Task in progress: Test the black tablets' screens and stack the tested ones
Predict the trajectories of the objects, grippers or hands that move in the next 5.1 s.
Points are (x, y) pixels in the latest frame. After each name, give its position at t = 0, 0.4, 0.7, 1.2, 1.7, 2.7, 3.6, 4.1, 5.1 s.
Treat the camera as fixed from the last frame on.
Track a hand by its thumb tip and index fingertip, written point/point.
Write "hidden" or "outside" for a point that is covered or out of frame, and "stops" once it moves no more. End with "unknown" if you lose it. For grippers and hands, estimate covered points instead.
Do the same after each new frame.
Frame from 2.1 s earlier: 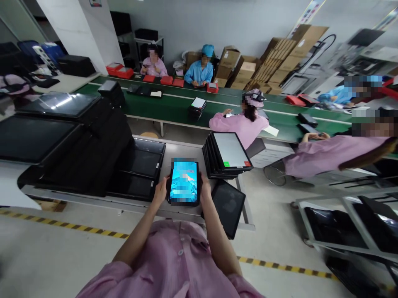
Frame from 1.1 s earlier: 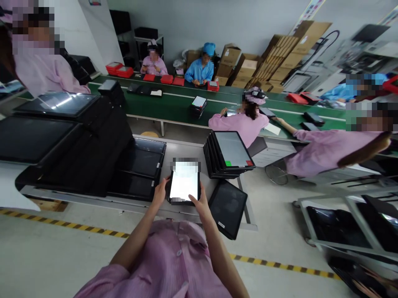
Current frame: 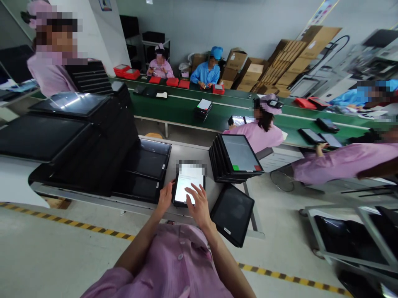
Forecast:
right hand: (187, 196)/(183, 189) (189, 208)/(183, 201) (189, 202)/(184, 195) (180, 196)/(176, 186) (196, 192)/(193, 186) (180, 195)/(176, 184) (207, 183)/(204, 178) (203, 182)/(202, 175) (196, 187)/(192, 181)

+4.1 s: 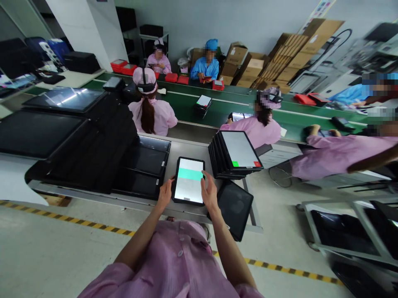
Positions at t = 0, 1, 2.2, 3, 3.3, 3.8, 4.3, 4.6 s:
right hand: (203, 179)/(202, 172) (195, 184)/(192, 177) (199, 180)/(196, 176) (207, 178)/(204, 176) (209, 179)/(207, 173) (206, 178)/(209, 169) (208, 177)/(206, 172) (208, 177)/(206, 172)

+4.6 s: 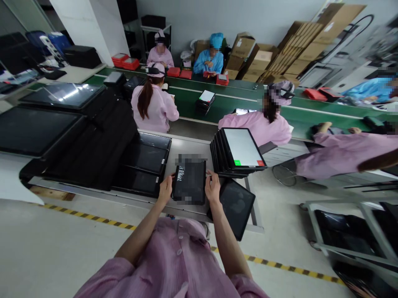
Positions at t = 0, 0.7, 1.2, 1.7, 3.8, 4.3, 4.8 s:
black tablet: (189, 180) (189, 179) (189, 180) (189, 179) (206, 163) (250, 141) (248, 144)
left hand: (170, 176)/(176, 174) (170, 176)/(176, 175) (169, 176)/(176, 175) (170, 176)/(176, 176) (172, 176)/(174, 175) (181, 172)/(183, 169) (203, 164)/(203, 162)
right hand: (209, 176)/(206, 170) (195, 179)/(204, 165) (197, 169)/(195, 163) (199, 170)/(198, 163) (214, 163)/(212, 167) (261, 135)/(257, 142) unknown

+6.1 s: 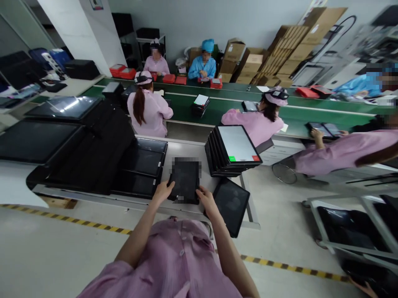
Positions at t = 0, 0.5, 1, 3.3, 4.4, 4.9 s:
black tablet: (185, 181) (177, 181) (164, 163) (145, 158) stops
black tablet: hidden (192, 181) (192, 181) (185, 178) (182, 181) (181, 181)
left hand: (174, 183)/(172, 183) (168, 180)/(169, 184) (158, 169)/(162, 169) (168, 181)/(171, 185) (169, 180)/(176, 183) (168, 180)/(176, 183)
right hand: (195, 189)/(195, 186) (187, 191)/(187, 184) (184, 187)/(184, 181) (198, 164)/(197, 162) unknown

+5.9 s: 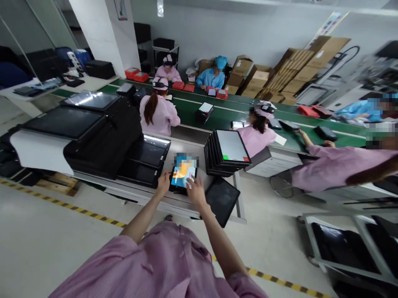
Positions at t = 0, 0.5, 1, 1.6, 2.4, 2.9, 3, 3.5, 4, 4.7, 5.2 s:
right hand: (188, 183)/(185, 179) (195, 179)/(199, 175) (187, 186)/(199, 175) (188, 185)/(199, 175) (190, 181)/(199, 174) (186, 179)/(184, 175) (190, 179)/(188, 175) (189, 180)/(187, 173) (195, 180)/(196, 172) (200, 177)/(200, 175) (193, 175)/(193, 169)

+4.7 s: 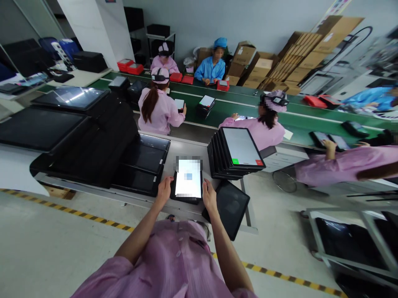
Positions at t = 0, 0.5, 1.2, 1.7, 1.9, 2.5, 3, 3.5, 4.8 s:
left hand: (168, 177)/(174, 180) (169, 171)/(175, 173) (175, 174)/(177, 175) (178, 175)/(178, 173) (179, 175)/(177, 172) (172, 171)/(177, 176) stops
right hand: (204, 182)/(203, 179) (195, 181)/(196, 173) (196, 179)/(195, 173) (190, 184)/(189, 177) (185, 186)/(183, 177) (196, 179)/(194, 174) (201, 178)/(200, 171) (208, 176)/(203, 174) (203, 175)/(202, 170)

